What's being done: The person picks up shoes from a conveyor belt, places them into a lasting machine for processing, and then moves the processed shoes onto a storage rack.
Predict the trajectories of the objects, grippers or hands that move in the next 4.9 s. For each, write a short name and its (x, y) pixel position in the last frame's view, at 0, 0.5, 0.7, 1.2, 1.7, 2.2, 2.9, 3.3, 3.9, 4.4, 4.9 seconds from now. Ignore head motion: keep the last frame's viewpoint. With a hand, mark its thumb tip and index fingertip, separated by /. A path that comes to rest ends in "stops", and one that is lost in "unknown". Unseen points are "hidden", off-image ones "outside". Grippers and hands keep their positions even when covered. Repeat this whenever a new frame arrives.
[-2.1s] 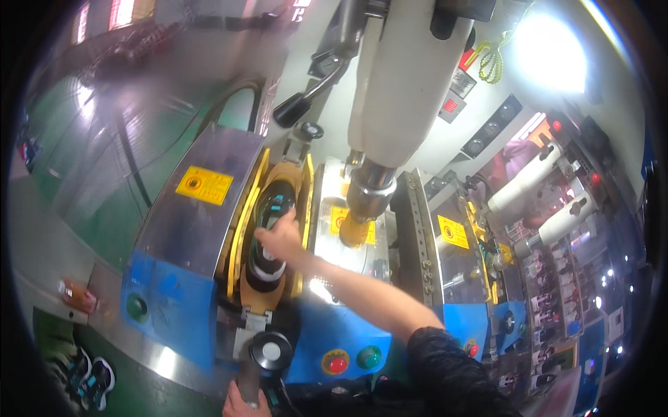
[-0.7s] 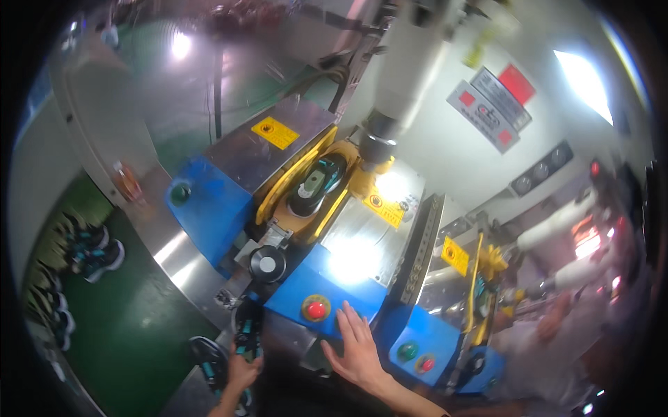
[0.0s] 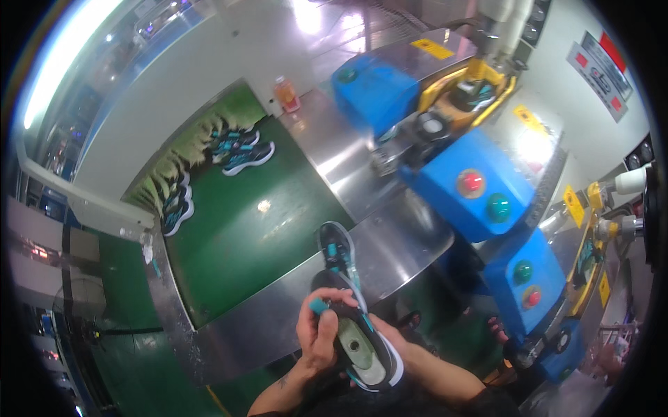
black and teal sneaker: (357, 336) (251, 309) (262, 307) outside outside outside hidden hidden hidden hidden hidden
black and teal sneaker: (338, 255) (331, 254) (320, 282) outside outside outside hidden hidden hidden hidden hidden
black and teal sneaker: (177, 212) (177, 212) (177, 212) (177, 212) (177, 212) (177, 212) (177, 212) (177, 212) (240, 245) (250, 231) (484, 319)
left hand: (333, 320)/(333, 290) (225, 284)/(244, 278) (231, 268)/(248, 267) outside outside outside (289, 302)/(294, 293) (222, 274)/(213, 270) (226, 267)/(219, 262) (258, 240)/(274, 222) (439, 316)/(443, 284)
right hand: (366, 319)/(344, 327) (336, 275)/(356, 262) (323, 300)/(332, 316) outside outside outside (333, 341)/(337, 334) (227, 230)/(230, 210) (246, 251)/(265, 248) (267, 273)/(285, 245) (476, 344)/(470, 330)

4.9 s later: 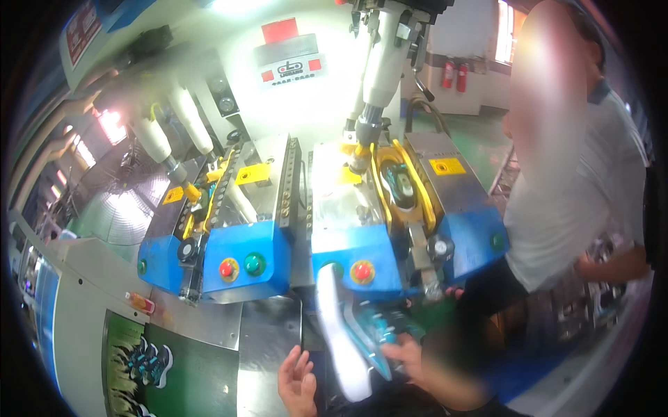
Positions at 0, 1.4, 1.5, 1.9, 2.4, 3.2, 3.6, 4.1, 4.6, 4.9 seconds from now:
black and teal sneaker: (355, 334) (391, 181) (391, 185) (380, 162) (380, 162) (380, 162) (380, 162) (380, 162) (380, 162) hidden
black and teal sneaker: (398, 186) (293, 370) (294, 371) (296, 375) (265, 385) (252, 393) stops
black and teal sneaker: (161, 366) (161, 366) (161, 366) (161, 366) (161, 366) (161, 366) (145, 362) outside (273, 390) (271, 324)
left hand: (309, 374)/(292, 349) (295, 406)/(301, 400) outside/(304, 414) (282, 383)/(287, 378) (261, 404)/(264, 397) outside outside outside (243, 393)/(233, 374) (221, 233)/(197, 221)
right hand: (381, 351)/(373, 345) (392, 185)/(403, 172) (392, 182)/(402, 168) (371, 189)/(381, 167) (260, 368)/(251, 352) (169, 396)/(158, 376) (145, 374)/(136, 363) outside (294, 415)/(291, 379) (288, 367)/(294, 333)

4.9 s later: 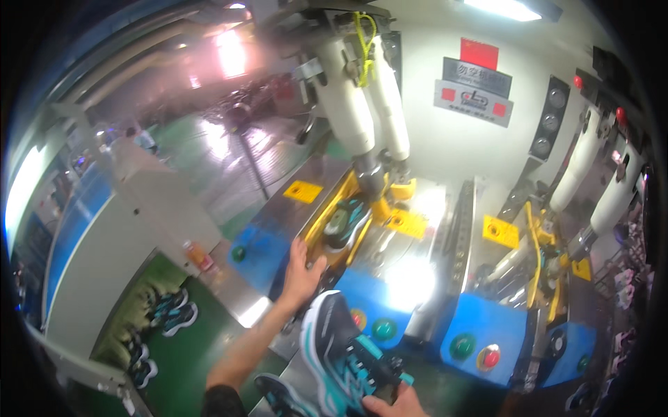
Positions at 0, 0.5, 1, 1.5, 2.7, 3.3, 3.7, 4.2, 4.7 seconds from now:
black and teal sneaker: (347, 222) (325, 215) (223, 337) (324, 361) (326, 361) outside outside hidden hidden
black and teal sneaker: (350, 360) (363, 309) (354, 227) (371, 209) (371, 209) (371, 209) hidden hidden hidden
left hand: (319, 264)/(296, 243) (297, 217)/(301, 211) (217, 370)/(212, 363) (325, 394)/(305, 376) (333, 389)/(302, 368) outside outside outside unknown
right hand: (364, 402)/(372, 376) (361, 332)/(377, 318) (347, 221)/(368, 210) (314, 239)/(330, 222) (388, 349)/(394, 317) outside outside unknown

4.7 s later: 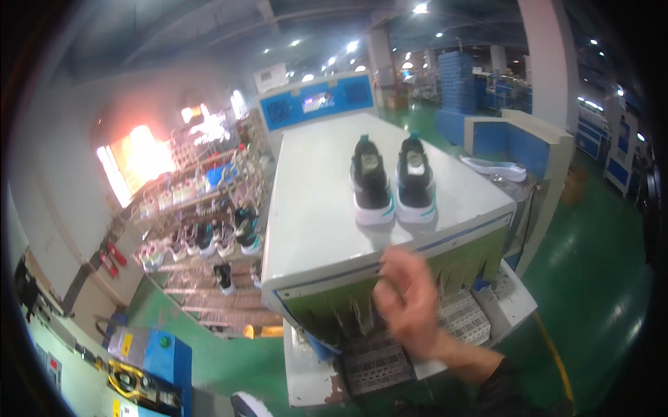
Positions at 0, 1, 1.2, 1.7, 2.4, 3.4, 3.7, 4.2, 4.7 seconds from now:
black and teal sneaker: (250, 407) outside outside outside (237, 397) outside outside (327, 410) (375, 342)
black and teal sneaker: (248, 231) (248, 231) (248, 231) (248, 231) (248, 231) (191, 344) (202, 397) (451, 350) (456, 295)
left hand: outside outside outside outside (228, 411)/(224, 409) outside outside outside/(262, 415) (360, 335)/(361, 329)
right hand: (375, 292)/(390, 258) (438, 227)/(459, 200) (334, 386)/(328, 374) outside (234, 258)/(250, 247) (200, 377)/(204, 347) outside/(220, 390) (469, 382)/(487, 346) (487, 321)/(491, 284)

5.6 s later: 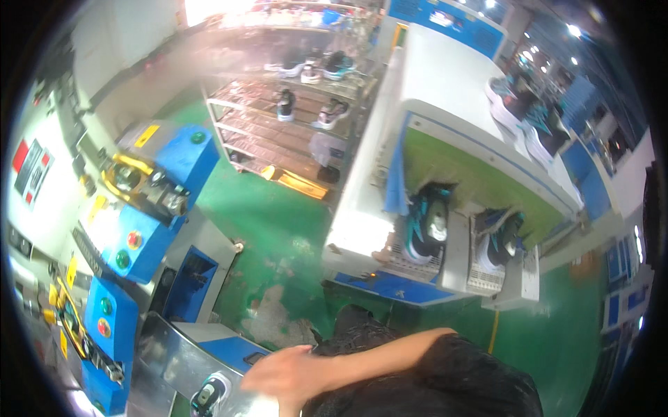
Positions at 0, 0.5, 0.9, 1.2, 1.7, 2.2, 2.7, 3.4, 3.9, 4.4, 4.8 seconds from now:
black and teal sneaker: (210, 395) (210, 395) (223, 408) outside outside stops
black and teal sneaker: hidden (69, 319) (69, 319) (69, 319) (69, 319) (69, 319) (69, 319) (73, 319) outside (192, 403) (178, 394)
black and teal sneaker: hidden outside outside outside outside outside outside (107, 331) (75, 316) (79, 314) (67, 316)
left hand: (302, 367)/(292, 356) (231, 397)/(242, 416) (226, 411)/outside outside outside outside outside (78, 323)/(74, 327) outside (208, 406)/(213, 416) (195, 386)/(193, 405)
right hand: (271, 390)/(259, 379) outside unknown

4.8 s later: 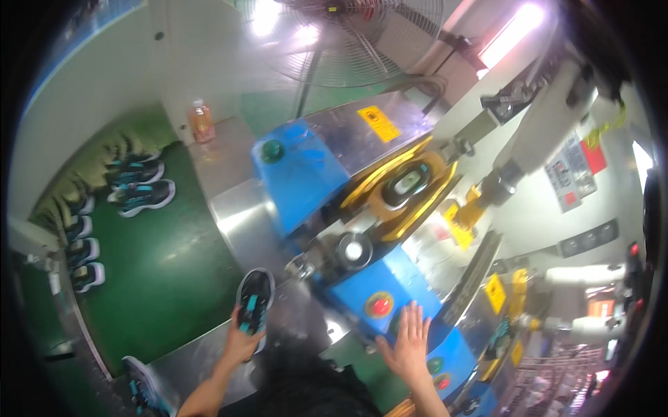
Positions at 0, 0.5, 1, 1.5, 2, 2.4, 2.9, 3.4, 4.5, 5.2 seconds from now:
black and teal sneaker: (253, 304) (244, 396) (195, 368) (269, 410) outside outside hidden outside hidden hidden
left hand: (259, 334)/(234, 308) (241, 394)/(234, 385) (212, 389)/(188, 377) outside/(281, 415) outside outside unknown
right hand: (385, 329)/(409, 298) (316, 405)/(313, 394) (244, 408)/(244, 398) outside unknown

